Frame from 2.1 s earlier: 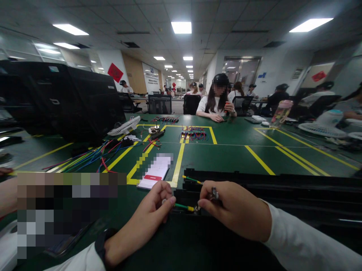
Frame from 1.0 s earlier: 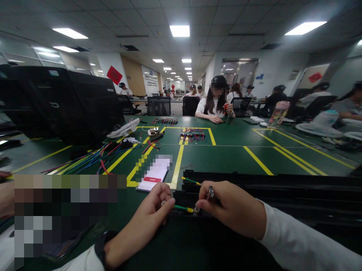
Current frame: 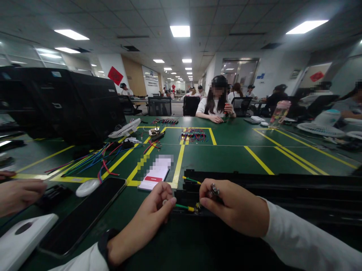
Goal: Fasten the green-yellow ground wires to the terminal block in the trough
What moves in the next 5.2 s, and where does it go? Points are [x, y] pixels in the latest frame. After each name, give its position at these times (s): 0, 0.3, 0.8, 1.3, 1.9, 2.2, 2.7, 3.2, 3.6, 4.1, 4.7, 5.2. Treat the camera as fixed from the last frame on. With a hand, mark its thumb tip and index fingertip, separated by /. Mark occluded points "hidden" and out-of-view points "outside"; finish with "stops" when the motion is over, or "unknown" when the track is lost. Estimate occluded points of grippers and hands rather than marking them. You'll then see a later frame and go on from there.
small silver wrench: [214, 191] [213, 193] [215, 190] [213, 192] [212, 193] [213, 191] [208, 193] [208, 198] [211, 197] [215, 197] [208, 195] [213, 196]
right hand: [205, 201]/[205, 202] [205, 203]/[203, 207] [204, 202]/[206, 203] [204, 204]/[202, 207] [201, 205]/[203, 206] [200, 202]/[203, 203] [198, 203]/[203, 205] [199, 205]/[202, 207] [202, 204]/[203, 207] [207, 203]/[203, 208] [198, 204]/[204, 203] [206, 203]/[204, 207]

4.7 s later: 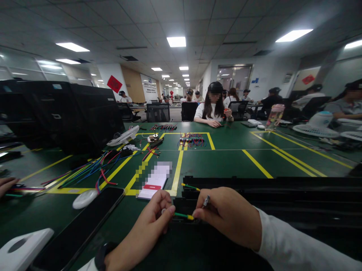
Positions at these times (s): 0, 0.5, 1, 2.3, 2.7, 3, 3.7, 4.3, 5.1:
small silver wrench: [206, 202] [210, 203] [213, 190] [211, 195] [210, 199] [212, 190] [214, 192] [209, 197] [208, 199]
right hand: [196, 212]/[202, 211] [203, 211]/[201, 215] [202, 202]/[205, 203] [201, 204]/[203, 208] [201, 209]/[199, 214] [201, 200]/[204, 204] [201, 200]/[203, 208] [201, 207]/[201, 212] [198, 210]/[202, 211]

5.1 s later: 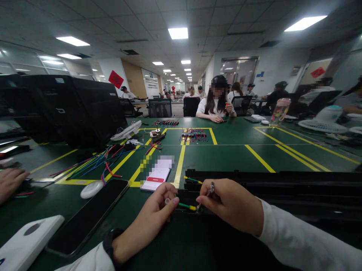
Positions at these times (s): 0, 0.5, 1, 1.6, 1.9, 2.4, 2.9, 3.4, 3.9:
small silver wrench: [210, 190] [215, 183] [211, 189] [213, 189] [217, 178] [210, 191] [214, 187] [212, 187] [209, 188]
right hand: [200, 200]/[204, 202] [203, 193]/[206, 196] [200, 199]/[203, 201] [203, 198]/[201, 205] [202, 187]/[206, 193] [199, 202]/[203, 203] [203, 195]/[202, 201] [200, 198]/[204, 200] [197, 200]/[204, 201]

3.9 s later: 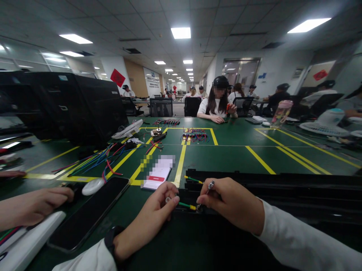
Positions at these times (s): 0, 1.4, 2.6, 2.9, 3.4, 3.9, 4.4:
small silver wrench: [210, 187] [213, 187] [209, 186] [208, 185] [208, 185] [207, 187] [198, 186]
right hand: [199, 199]/[205, 201] [204, 195]/[204, 201] [198, 196]/[204, 198] [198, 195]/[205, 199] [197, 194]/[206, 200] [196, 195]/[206, 200] [190, 194]/[198, 196]

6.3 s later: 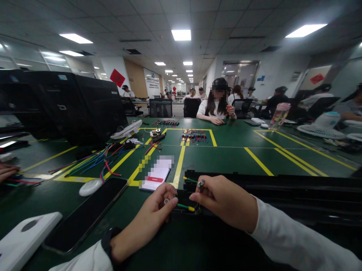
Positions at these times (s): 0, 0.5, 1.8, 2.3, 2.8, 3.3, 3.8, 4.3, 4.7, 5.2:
small silver wrench: [200, 186] [208, 182] [203, 185] [208, 186] [202, 184] [203, 189] [205, 184] [199, 185] [209, 185] [205, 187]
right hand: [193, 196]/[200, 196] [200, 189]/[201, 196] [194, 197]/[202, 196] [200, 194]/[202, 198] [192, 198]/[201, 196] [197, 198]/[199, 200] [197, 195]/[204, 193] [192, 195]/[200, 197] [201, 192]/[202, 198] [198, 197]/[202, 195]

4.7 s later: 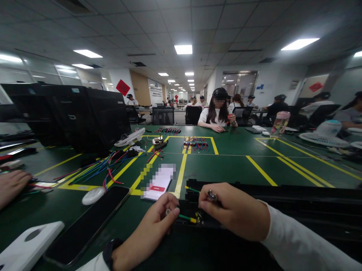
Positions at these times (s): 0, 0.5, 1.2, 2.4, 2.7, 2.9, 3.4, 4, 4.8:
small silver wrench: [210, 196] [207, 198] [213, 192] [207, 191] [202, 194] [202, 195] [211, 190] [201, 196] [203, 193]
right hand: [203, 203]/[204, 210] [200, 208]/[204, 206] [204, 205]/[206, 202] [199, 202]/[206, 200] [195, 205]/[202, 203] [196, 205]/[202, 205] [203, 197]/[206, 200] [194, 204]/[202, 204] [195, 202]/[204, 204]

